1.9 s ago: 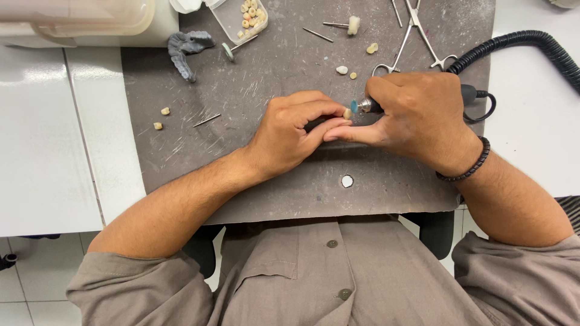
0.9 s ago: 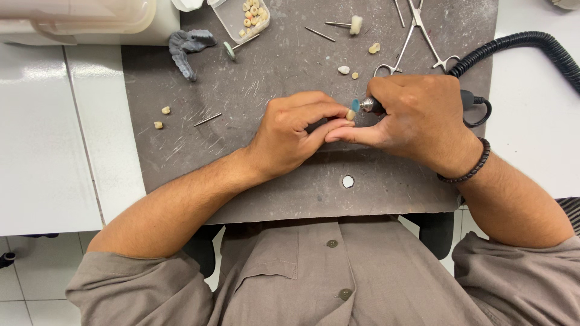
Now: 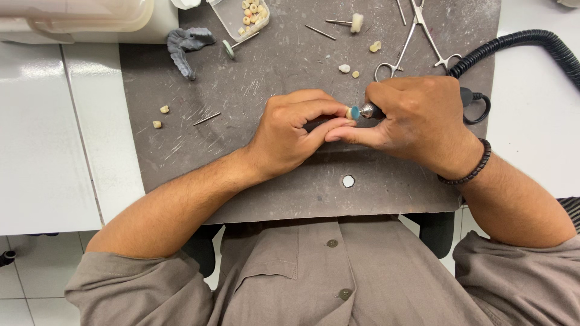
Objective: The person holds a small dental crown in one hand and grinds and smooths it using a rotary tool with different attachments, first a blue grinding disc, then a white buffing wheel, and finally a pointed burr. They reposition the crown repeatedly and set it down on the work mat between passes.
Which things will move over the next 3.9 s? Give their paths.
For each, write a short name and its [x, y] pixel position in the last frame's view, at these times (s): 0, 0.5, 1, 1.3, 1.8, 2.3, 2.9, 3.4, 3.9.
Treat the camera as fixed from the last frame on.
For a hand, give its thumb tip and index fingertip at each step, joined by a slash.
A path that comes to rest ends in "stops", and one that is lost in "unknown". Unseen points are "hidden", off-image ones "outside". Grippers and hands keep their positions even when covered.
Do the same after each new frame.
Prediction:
right hand: [337, 143]/[383, 114] [334, 137]/[395, 109] [337, 145]/[394, 117] [338, 144]/[390, 110] [339, 143]/[390, 116] [338, 142]/[393, 117] [338, 144]/[393, 116] [338, 147]/[393, 116] [339, 146]/[397, 114]

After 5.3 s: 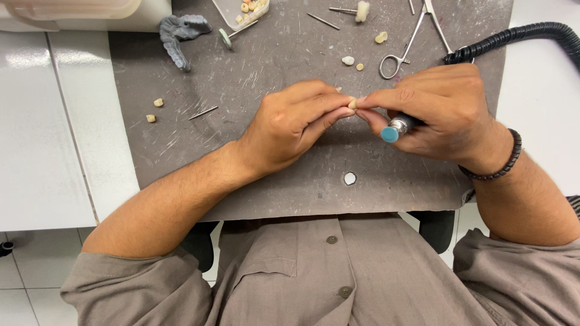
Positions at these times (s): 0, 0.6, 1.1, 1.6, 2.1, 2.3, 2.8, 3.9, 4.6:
small ivory dental crown: [353, 103] [358, 120] stops
black rotary tool with blue disc: [406, 122] [384, 116] [384, 114] [383, 117] [386, 115] stops
left hand: [347, 114]/[352, 100] [343, 132]/[356, 113] [340, 130]/[355, 108] [342, 127]/[354, 107] [343, 129]/[353, 109] [343, 131]/[353, 110] stops
right hand: [356, 110]/[363, 99] [347, 137]/[403, 113] [349, 128]/[402, 112] [352, 127]/[403, 113] [349, 131]/[404, 114] [345, 134]/[404, 114] [349, 136]/[405, 116] [342, 139]/[397, 112] [344, 143]/[399, 115]

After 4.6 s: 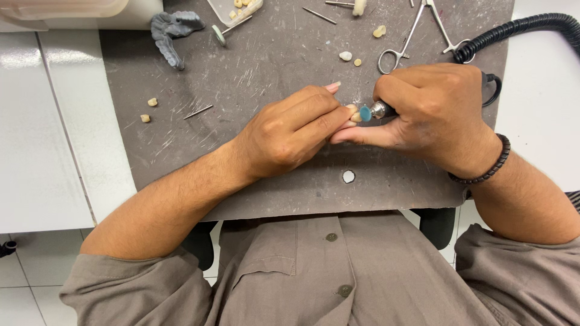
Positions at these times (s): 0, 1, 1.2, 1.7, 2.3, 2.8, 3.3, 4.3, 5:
small ivory dental crown: [356, 117] [355, 120] [358, 121] [356, 133] [360, 142] [361, 150] stops
black rotary tool with blue disc: [385, 109] [382, 117] [388, 107] [382, 124] [387, 132] [388, 137] [385, 149] [390, 142] [391, 148]
left hand: [341, 128]/[349, 110] [343, 130]/[349, 113] [346, 132]/[351, 113] [344, 144]/[352, 126] [350, 146]/[358, 138] [349, 153]/[358, 147] [347, 155]/[361, 146] stops
right hand: [342, 140]/[398, 111] [332, 140]/[389, 114] [345, 141]/[406, 110] [342, 151]/[401, 122] [346, 158]/[406, 126] [346, 169]/[411, 133] [342, 170]/[407, 142] [340, 170]/[413, 137] [345, 171]/[414, 141]

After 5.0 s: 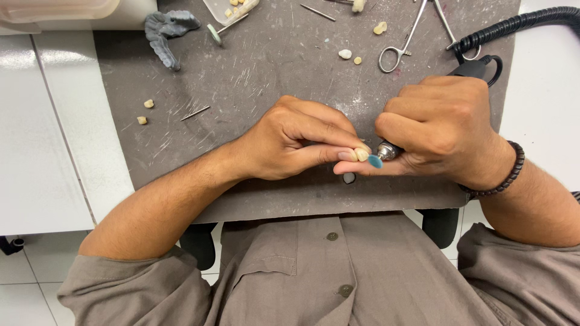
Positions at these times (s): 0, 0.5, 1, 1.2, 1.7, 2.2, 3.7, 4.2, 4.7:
small ivory dental crown: [362, 155] [360, 154] [359, 154] [359, 154] [358, 158] [358, 158] [357, 169] stops
black rotary tool with blue disc: [392, 149] [391, 149] [389, 145] [387, 148] [384, 149] [384, 148] [381, 156] [376, 161] [378, 160]
left hand: [349, 156]/[364, 149] [348, 156]/[363, 149] [347, 157]/[361, 150] [347, 156]/[360, 148] [347, 159]/[358, 154] [347, 160]/[358, 153] [340, 173]/[352, 161] [341, 174]/[353, 163] [344, 169]/[353, 164]
right hand: [345, 171]/[416, 141] [343, 167]/[416, 140] [340, 169]/[416, 140] [341, 166]/[415, 143] [334, 169]/[409, 143] [336, 169]/[408, 141] [343, 180]/[408, 146] [334, 176]/[400, 151] [339, 171]/[402, 148]

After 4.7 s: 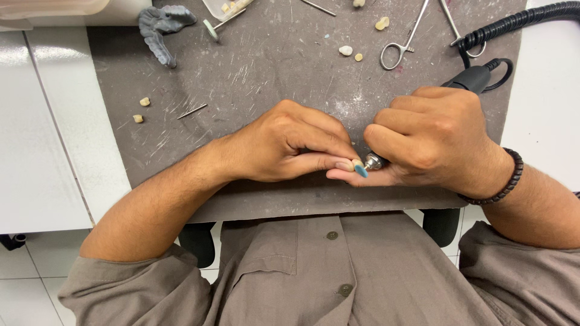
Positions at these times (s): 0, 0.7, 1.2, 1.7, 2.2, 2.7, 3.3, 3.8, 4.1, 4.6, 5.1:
black rotary tool with blue disc: [379, 159] [383, 158] [381, 161] [387, 156] [384, 160] [393, 147] [391, 149] [391, 148] [383, 155] stops
left hand: [344, 168]/[353, 163] [343, 168]/[357, 162] [346, 164]/[358, 161] [345, 162]/[359, 155] [345, 157]/[361, 150] [344, 157]/[360, 149] [344, 153]/[360, 145] [345, 164]/[358, 157] [343, 167]/[357, 162] stops
right hand: [339, 170]/[403, 148] [339, 173]/[406, 146] [338, 171]/[402, 149] [339, 169]/[411, 145] [336, 169]/[409, 149] [340, 167]/[421, 141] [338, 165]/[417, 144] [343, 169]/[417, 141] [342, 174]/[411, 144] [340, 173]/[408, 145] [341, 174]/[407, 148]

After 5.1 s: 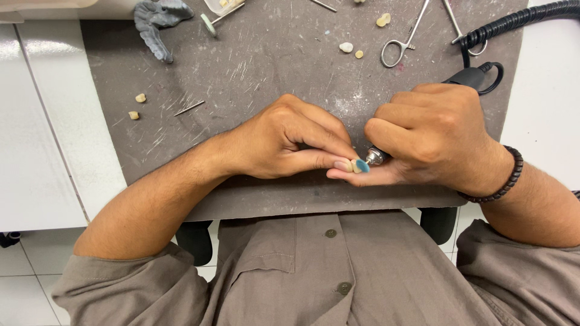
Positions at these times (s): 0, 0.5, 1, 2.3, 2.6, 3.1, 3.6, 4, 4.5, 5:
small ivory dental crown: [355, 166] [356, 163] [356, 162] [361, 131] [359, 133] [360, 127] [357, 125] [359, 130] stops
black rotary tool with blue disc: [380, 155] [381, 160] [382, 152] [396, 120] [387, 129] [393, 122] [386, 122] [387, 127] stops
left hand: [342, 166]/[354, 163] [341, 162]/[356, 159] [341, 162]/[357, 156] [345, 137]/[358, 119] [349, 142]/[357, 123] [337, 126]/[351, 113] [332, 127]/[349, 109] [345, 135]/[357, 118] [351, 142]/[354, 123] [348, 141]/[355, 123]
right hand: [340, 173]/[407, 146] [337, 169]/[397, 147] [334, 168]/[409, 140] [343, 143]/[418, 118] [338, 152]/[404, 125] [343, 132]/[405, 116] [347, 128]/[393, 118] [339, 142]/[400, 124] stops

